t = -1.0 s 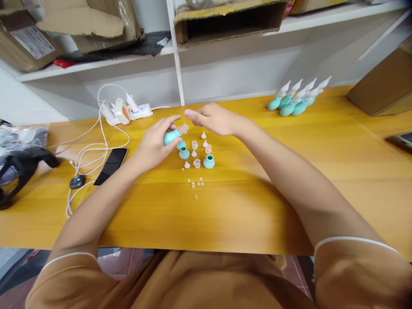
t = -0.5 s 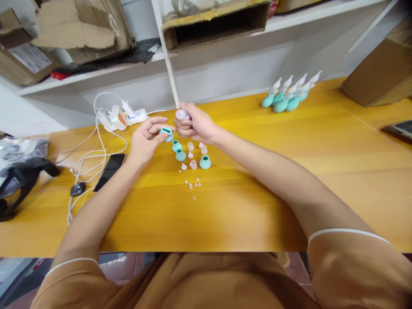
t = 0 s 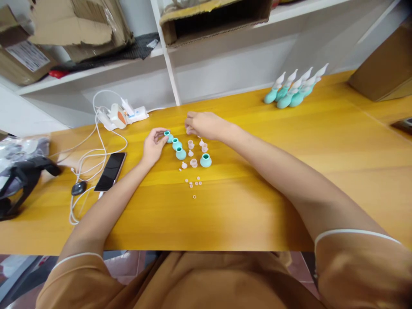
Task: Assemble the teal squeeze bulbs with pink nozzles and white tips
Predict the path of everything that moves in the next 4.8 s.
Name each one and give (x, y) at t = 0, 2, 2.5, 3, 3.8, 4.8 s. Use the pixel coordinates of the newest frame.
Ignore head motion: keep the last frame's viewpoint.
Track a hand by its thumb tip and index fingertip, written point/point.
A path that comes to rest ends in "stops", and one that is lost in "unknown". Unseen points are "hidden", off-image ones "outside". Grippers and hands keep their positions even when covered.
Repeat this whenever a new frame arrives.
teal squeeze bulb with pink nozzle: (297, 99) (298, 97) hidden hidden (169, 154) (179, 154)
white pointed tip: (312, 81) (314, 76) hidden hidden (179, 143) (191, 138)
left hand: (169, 137)/(165, 131) (174, 150)/(179, 140) (174, 150)/(178, 139) (158, 136)/(157, 120) (190, 151)/(181, 158) (193, 162)/(184, 161)
right hand: (189, 131)/(189, 129) (332, 61)/(322, 60) unknown

